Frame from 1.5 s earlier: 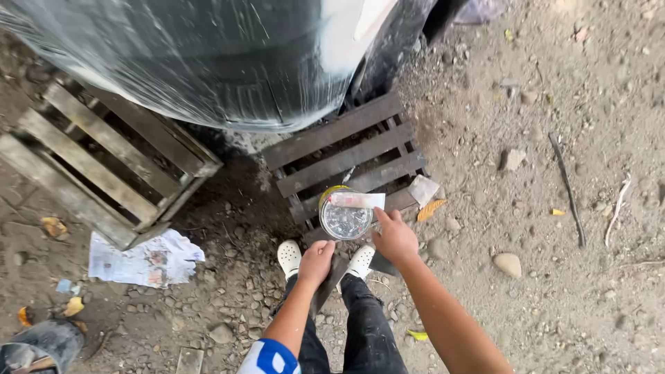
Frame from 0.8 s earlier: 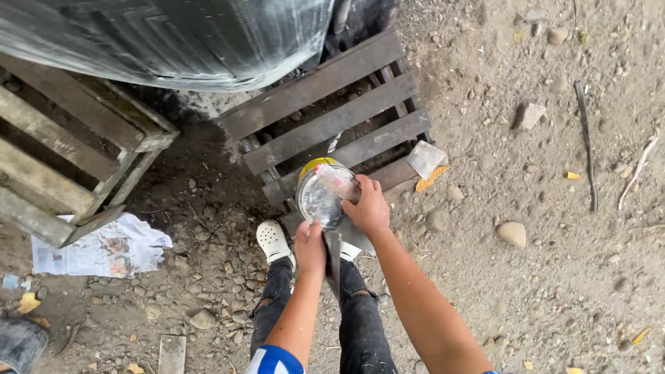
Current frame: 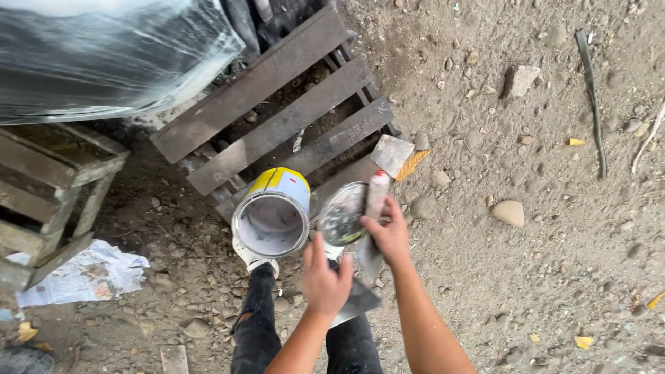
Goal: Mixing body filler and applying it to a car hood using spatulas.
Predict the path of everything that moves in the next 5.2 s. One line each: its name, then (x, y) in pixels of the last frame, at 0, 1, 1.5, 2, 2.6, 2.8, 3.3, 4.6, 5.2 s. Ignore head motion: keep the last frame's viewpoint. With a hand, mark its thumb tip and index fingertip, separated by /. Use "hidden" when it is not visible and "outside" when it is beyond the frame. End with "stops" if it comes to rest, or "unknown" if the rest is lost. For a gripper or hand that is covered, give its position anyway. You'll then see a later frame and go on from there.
round metal can lid: (345, 214) (379, 170) stops
hardener tube with red tip: (376, 195) (394, 169) stops
metal spatula with filler blob: (351, 300) (354, 298) (285, 315) (301, 285) (297, 291) (293, 290) (293, 281) (280, 261) (255, 278)
plain metal spatula: (368, 258) (381, 248) (342, 229) hidden hidden hidden hidden (309, 329) (304, 258)
left hand: (347, 257)/(316, 234) (363, 255)/(359, 253) (286, 264)/(287, 257) (291, 236)/(287, 222) (292, 242)/(288, 223) (288, 240)/(288, 221) (288, 241)/(280, 218) (257, 253)/(274, 238) (224, 268)/(240, 247)
right hand: (361, 221)/(376, 195) (392, 244)/(390, 223) (350, 234)/(347, 217) (327, 183)/(335, 174) (310, 191)/(311, 179) (311, 200)/(313, 192) (320, 205)/(314, 196) (320, 344)/(307, 357) (322, 276)/(301, 273)

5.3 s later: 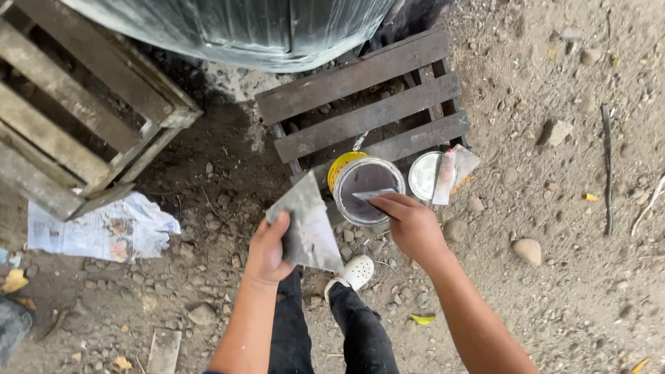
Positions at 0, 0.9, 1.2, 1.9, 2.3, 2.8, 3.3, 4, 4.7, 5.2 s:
metal spatula with filler blob: (306, 225) (324, 234) (310, 234) (325, 195) (345, 210) (332, 225) (342, 202) (311, 220) (321, 189) (334, 228)
plain metal spatula: (375, 196) (343, 193) (335, 192) (394, 228) (376, 232) (375, 227) (378, 234) (362, 196) (401, 207) (436, 216)
left hand: (286, 218)/(301, 211) (309, 220)/(318, 217) (294, 225)/(305, 221) (304, 180)/(309, 177) (331, 190)/(345, 183) (312, 198)/(328, 186) (317, 189)/(328, 178) (283, 177)/(307, 171) (277, 168)/(306, 141) (324, 187)/(342, 186)
right hand: (392, 219)/(372, 202) (337, 194)/(334, 189) (349, 193)/(342, 192) (422, 251)/(403, 230) (378, 257)/(367, 255) (380, 237)/(369, 224) (391, 272)/(385, 252) (366, 239)/(362, 212) (367, 264)/(362, 239) (496, 218)/(455, 186)

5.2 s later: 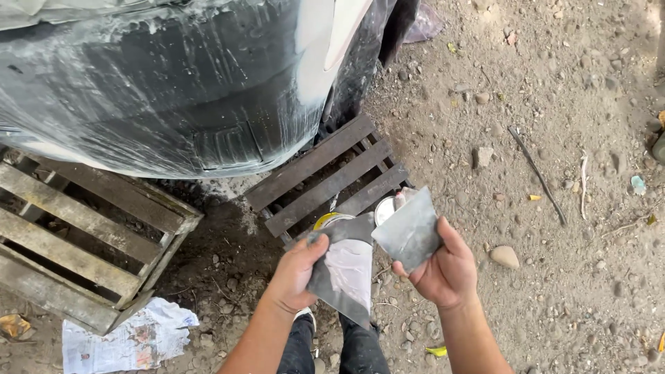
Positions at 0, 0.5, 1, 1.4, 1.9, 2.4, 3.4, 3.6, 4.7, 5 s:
round metal can lid: (386, 211) (386, 211) (386, 211) (386, 211) (389, 203) (382, 216) (350, 268) (340, 255) (347, 239) (347, 239)
hardener tube with red tip: (400, 198) (400, 198) (400, 198) (400, 198) (402, 189) (413, 212) (390, 244) (374, 234) (368, 237) (367, 238)
metal spatula with filler blob: (343, 265) (344, 251) (368, 234) (350, 218) (342, 223) (333, 221) (321, 223) (308, 228) (332, 265) (310, 246)
plain metal spatula: (408, 230) (413, 217) (375, 202) (353, 183) (341, 186) (330, 183) (316, 185) (303, 192) (334, 208) (364, 269)
left hand: (325, 236)/(339, 232) (328, 227)/(352, 230) (357, 224)/(365, 215) (331, 212)/(339, 205) (319, 215)/(325, 210) (312, 215)/(318, 210) (302, 226)/(307, 214) (287, 234)/(294, 221) (290, 260)/(316, 249) (283, 265)/(301, 228)
right hand: (447, 217)/(412, 205) (458, 216)/(421, 198) (405, 215)/(384, 207) (395, 244)/(393, 245) (393, 213)/(406, 203) (403, 231)/(415, 226) (379, 263)/(393, 252) (365, 250)/(379, 241) (358, 222)/(344, 219) (383, 265)/(372, 250)

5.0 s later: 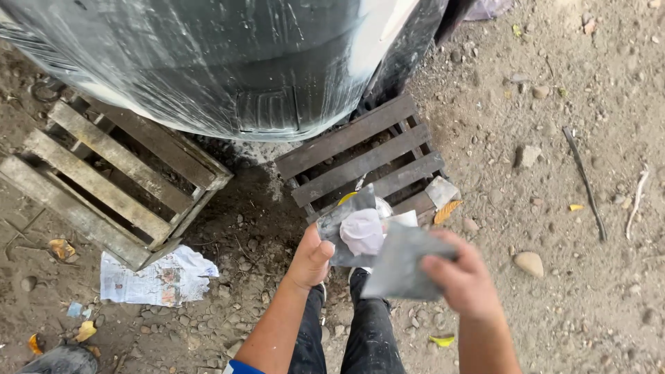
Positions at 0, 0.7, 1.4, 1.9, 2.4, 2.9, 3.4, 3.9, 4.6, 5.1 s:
metal spatula with filler blob: (351, 228) (346, 221) (355, 243) (327, 268) (329, 302) (294, 357) (325, 272) (291, 275) (302, 274) (313, 257)
plain metal spatula: (406, 262) (373, 280) (402, 291) (414, 275) (372, 308) (348, 306) (358, 365) (354, 327) (363, 323) outside
left hand: (324, 243)/(343, 207) (333, 254)/(350, 203) (313, 224)/(335, 209) (275, 257)/(307, 226) (315, 339)/(329, 287) (308, 351)/(323, 307) (282, 256)/(297, 231) (242, 256)/(262, 237) (251, 260)/(270, 236) (266, 245)/(282, 221)
right hand: (428, 262)/(417, 244) (383, 274)/(375, 256) (401, 307)/(400, 276) (419, 319)/(416, 268) (360, 364)/(345, 335) (339, 367)/(317, 338) outside/(357, 366) (355, 358)/(343, 305) (372, 353)/(360, 302) outside

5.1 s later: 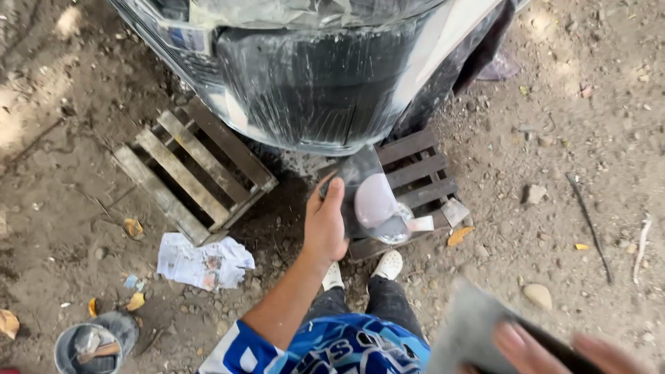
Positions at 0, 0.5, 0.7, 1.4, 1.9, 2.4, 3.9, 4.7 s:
hardener tube with red tip: (415, 225) (415, 225) (415, 225) (421, 216) (423, 214) (423, 212) (404, 248) (426, 245)
metal spatula with filler blob: (364, 196) (376, 201) (372, 200) (412, 204) (366, 223) (367, 237) (369, 255) (338, 249)
plain metal spatula: (488, 338) (494, 189) (497, 130) (405, 161) (349, 185) (353, 188) (368, 196) (324, 196)
left hand: (334, 183)/(343, 172) (342, 182)/(354, 180) (341, 179)/(362, 175) (389, 188)/(399, 188) (342, 215)/(349, 213) (341, 219)/(349, 216) (349, 229)/(363, 225) (316, 232)/(327, 224)

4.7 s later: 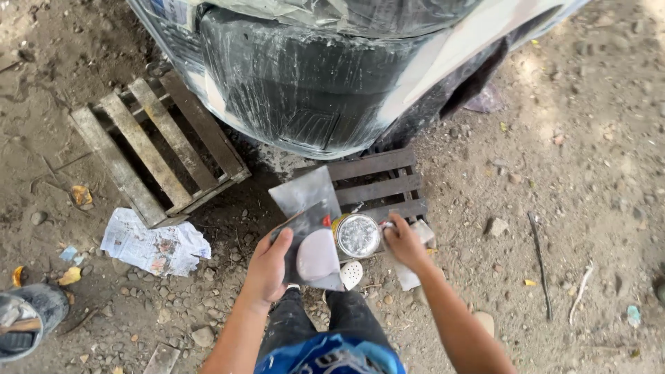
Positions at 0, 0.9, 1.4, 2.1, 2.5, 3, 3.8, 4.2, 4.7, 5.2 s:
hardener tube with red tip: (400, 258) (290, 202) (290, 202) (290, 202) (290, 202) (290, 202) (290, 202) (290, 202) hidden hidden
metal spatula with filler blob: (311, 249) (248, 247) (152, 191) (115, 46) outside outside outside (139, 33) (196, 100) (192, 64)
plain metal spatula: (304, 193) (230, 197) (138, 138) outside outside outside outside (182, 87) (208, 120) (173, 78)
left hand: (290, 229)/(303, 223) (215, 238)/(234, 231) (103, 178)/(132, 179) (80, 19)/(113, 38) outside outside outside (117, 40)/(143, 17) (158, 71)/(186, 72) (163, 65)/(188, 63)

